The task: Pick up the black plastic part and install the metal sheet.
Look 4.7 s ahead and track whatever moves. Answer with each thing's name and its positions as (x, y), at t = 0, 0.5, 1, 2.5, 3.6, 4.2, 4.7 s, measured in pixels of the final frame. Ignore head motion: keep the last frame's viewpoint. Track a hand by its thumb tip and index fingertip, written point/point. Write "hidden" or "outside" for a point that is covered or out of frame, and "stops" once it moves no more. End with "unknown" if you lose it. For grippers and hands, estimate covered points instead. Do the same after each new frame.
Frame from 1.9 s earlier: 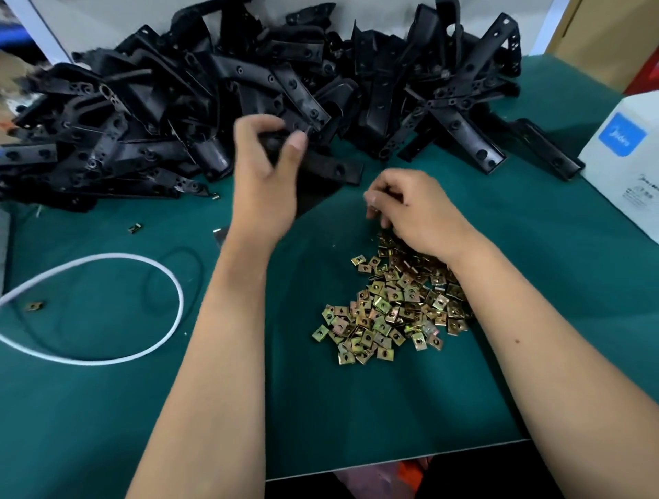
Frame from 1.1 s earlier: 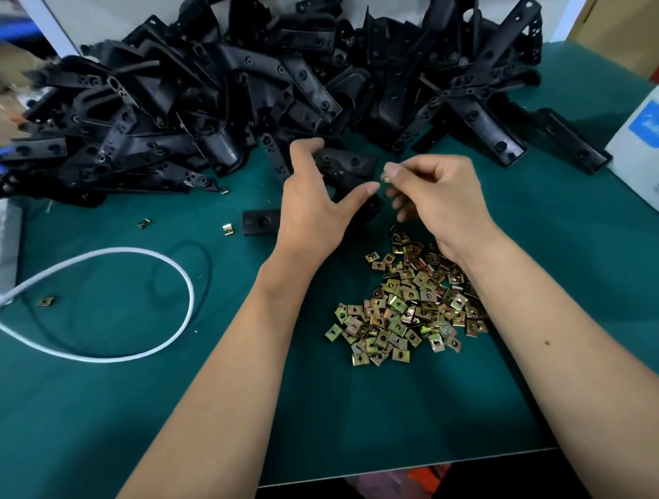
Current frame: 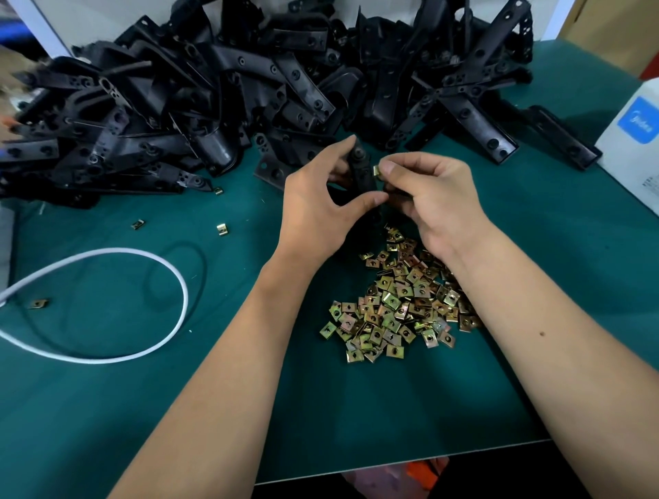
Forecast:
black plastic bracket: (350, 180) (352, 178) (359, 183) (337, 183) (344, 186) (348, 187) (342, 184)
brass metal clip: (377, 172) (374, 173) (375, 179) (344, 166) (352, 165) (360, 166) (346, 162)
brass metal clip: hidden hidden hidden (380, 181) (372, 190) (366, 196) (362, 187)
left hand: (382, 194)/(348, 140) (382, 195)/(350, 136) (389, 205)/(367, 139) (369, 213)/(326, 148) (376, 219)/(335, 140) (380, 224)/(344, 140) (364, 201)/(324, 139)
right hand: (378, 172)/(380, 167) (378, 172)/(377, 166) (381, 179)/(391, 157) (381, 166)/(381, 187) (374, 192)/(375, 179) (371, 199)/(382, 178) (352, 193)/(361, 183)

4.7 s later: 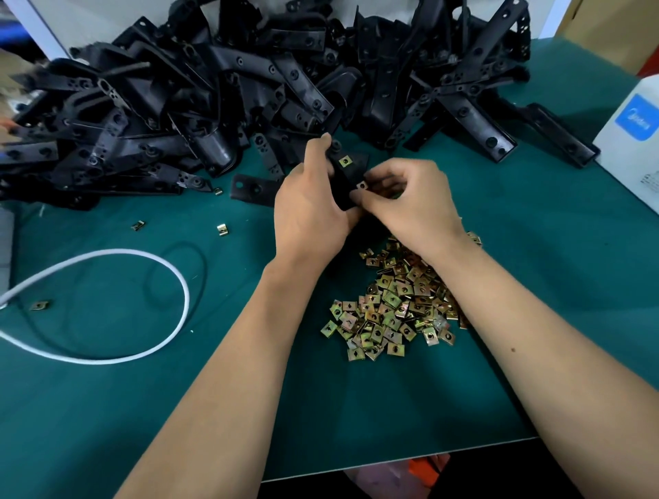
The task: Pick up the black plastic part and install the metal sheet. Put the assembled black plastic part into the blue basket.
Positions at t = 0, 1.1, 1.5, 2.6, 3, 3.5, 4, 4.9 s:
black plastic bracket: (342, 183) (361, 180) (367, 181) outside outside hidden hidden hidden
black plastic bracket: (286, 150) (286, 150) (286, 150) (286, 150) (286, 150) (286, 150) (286, 150) (335, 165)
brass metal clip: (346, 162) (367, 163) (372, 165) hidden hidden hidden hidden hidden
left hand: (363, 201)/(323, 138) (354, 194)/(346, 133) (360, 195)/(354, 139) outside outside outside (307, 189)/(313, 174) (340, 178)/(344, 173)
right hand: (352, 192)/(360, 182) (355, 184)/(367, 163) (362, 183)/(372, 171) outside outside outside (346, 207)/(336, 190) (340, 165)/(379, 185)

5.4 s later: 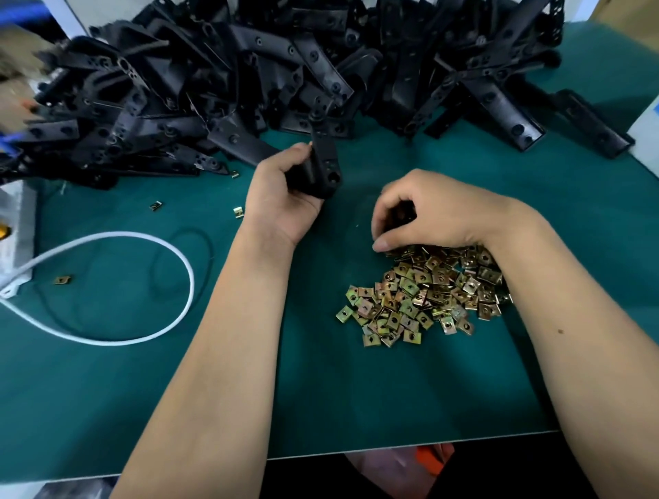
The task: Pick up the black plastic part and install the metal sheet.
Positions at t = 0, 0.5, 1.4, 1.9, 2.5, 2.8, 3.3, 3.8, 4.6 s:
black plastic bracket: (299, 165) (307, 167) (304, 173) (310, 175) (310, 175) (312, 177) (316, 177) (323, 171) (325, 167)
left hand: (313, 154)/(309, 147) (312, 148)/(299, 164) (300, 159)/(288, 173) (300, 161)/(289, 172) (297, 163)/(286, 172) (298, 165)/(285, 173) (299, 167)/(288, 175) (307, 151)/(302, 166) (327, 165)/(306, 174)
right hand: (371, 249)/(375, 241) (358, 172)/(358, 176) (342, 195)/(334, 184) (335, 202)/(338, 180) (337, 202)/(342, 179) (338, 206)/(348, 186) (344, 213)/(371, 192) (344, 199)/(347, 186) (344, 191)/(346, 199)

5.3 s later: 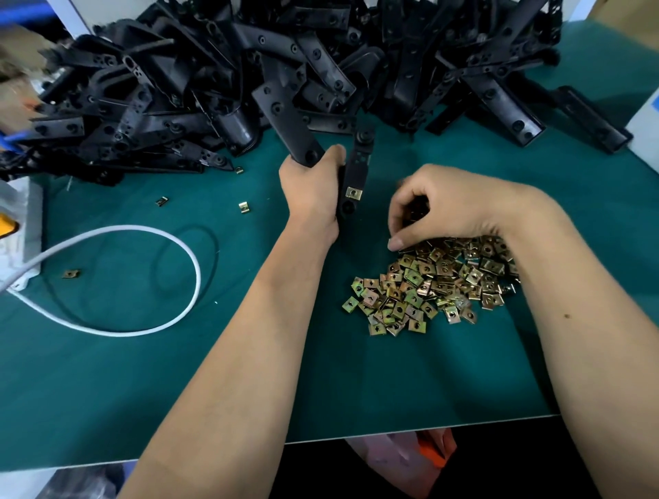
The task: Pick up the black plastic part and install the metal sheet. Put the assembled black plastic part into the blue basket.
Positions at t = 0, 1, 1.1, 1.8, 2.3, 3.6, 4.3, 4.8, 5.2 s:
black plastic bracket: (335, 165) (325, 167) (325, 166) (329, 169) (332, 169) (341, 170) (344, 150) (433, 112) outside
brass metal clip: hidden (376, 156) (378, 148) (365, 153) (364, 154) (364, 162) hidden hidden hidden
left hand: (342, 158)/(322, 164) (327, 157)/(311, 164) (325, 157)/(310, 161) (325, 157)/(311, 161) (327, 157)/(312, 165) (332, 156)/(315, 167) (331, 127)/(329, 134) (459, 114)/(438, 134) outside
right hand: (386, 247)/(393, 239) (384, 165)/(373, 153) (385, 150)/(371, 152) (371, 159)/(363, 155) (365, 167)/(370, 155) (367, 167)/(380, 152) (360, 158)/(365, 169) (453, 96)/(441, 125) outside

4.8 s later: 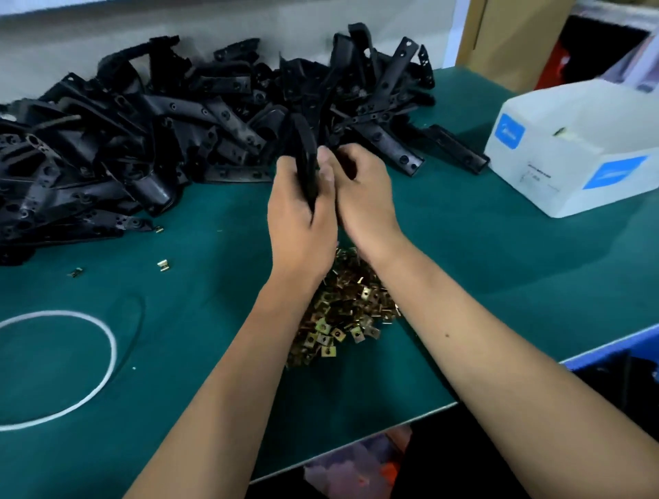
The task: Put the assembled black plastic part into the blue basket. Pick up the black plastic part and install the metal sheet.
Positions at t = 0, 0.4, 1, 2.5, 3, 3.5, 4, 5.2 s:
black plastic bracket: (309, 165) outside outside hidden hidden hidden hidden hidden
black plastic bracket: (239, 173) (239, 173) hidden (224, 172) (220, 194) (214, 183) (257, 209) (268, 214)
left hand: (325, 166)/(316, 182) outside outside (209, 201)/(213, 199) (192, 172)/(216, 183) (229, 183)/(171, 148) (284, 209)/(231, 165) (303, 231)/(256, 168)
right hand: (324, 150)/(322, 173) outside outside (256, 199)/(241, 169) (241, 196)/(241, 186) (292, 260)/(299, 248) (306, 196)/(295, 192) (296, 206)/(297, 198)

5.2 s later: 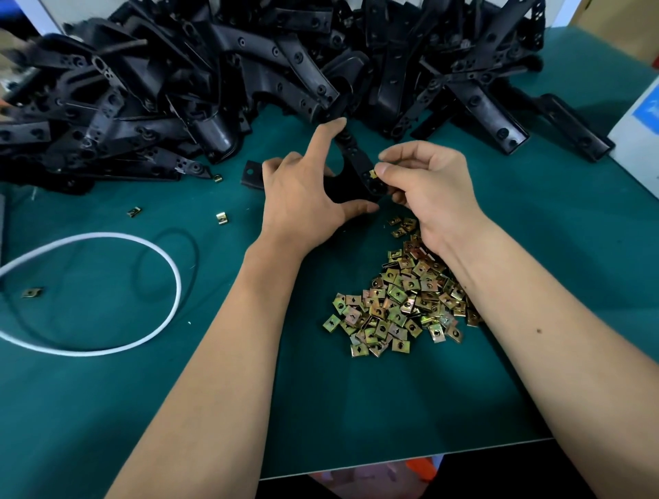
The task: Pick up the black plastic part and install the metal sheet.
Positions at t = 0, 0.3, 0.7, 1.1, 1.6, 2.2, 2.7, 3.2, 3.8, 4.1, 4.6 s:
black plastic bracket: (345, 177) (346, 178) (345, 171) (328, 172) (322, 172) (326, 173) (335, 175) (342, 175) (349, 177) stops
brass metal clip: (374, 174) (370, 179) (368, 167) (351, 161) (351, 161) (349, 161) (362, 175) (374, 186) (379, 190) (381, 188) hidden
brass metal clip: hidden hidden hidden hidden hidden hidden (390, 177) (380, 154) (381, 157) (385, 157) (388, 160)
left hand: (381, 203)/(338, 121) (380, 206)/(342, 120) (377, 196)/(335, 112) (363, 179)/(313, 116) (355, 163)/(313, 150) (340, 160)/(324, 166) (357, 173)/(342, 167) (368, 184)/(355, 168) (377, 183)/(367, 153) (377, 180)/(367, 153) (380, 179)/(375, 160)
right hand: (377, 172)/(380, 163) (373, 174)/(373, 155) (377, 156)/(378, 133) (376, 233)/(387, 227) (383, 196)/(385, 197) (381, 220)/(383, 209) (399, 172)/(379, 173) (387, 160)/(388, 152) (389, 162)/(388, 154) (391, 164)/(390, 157) (393, 168)/(392, 161)

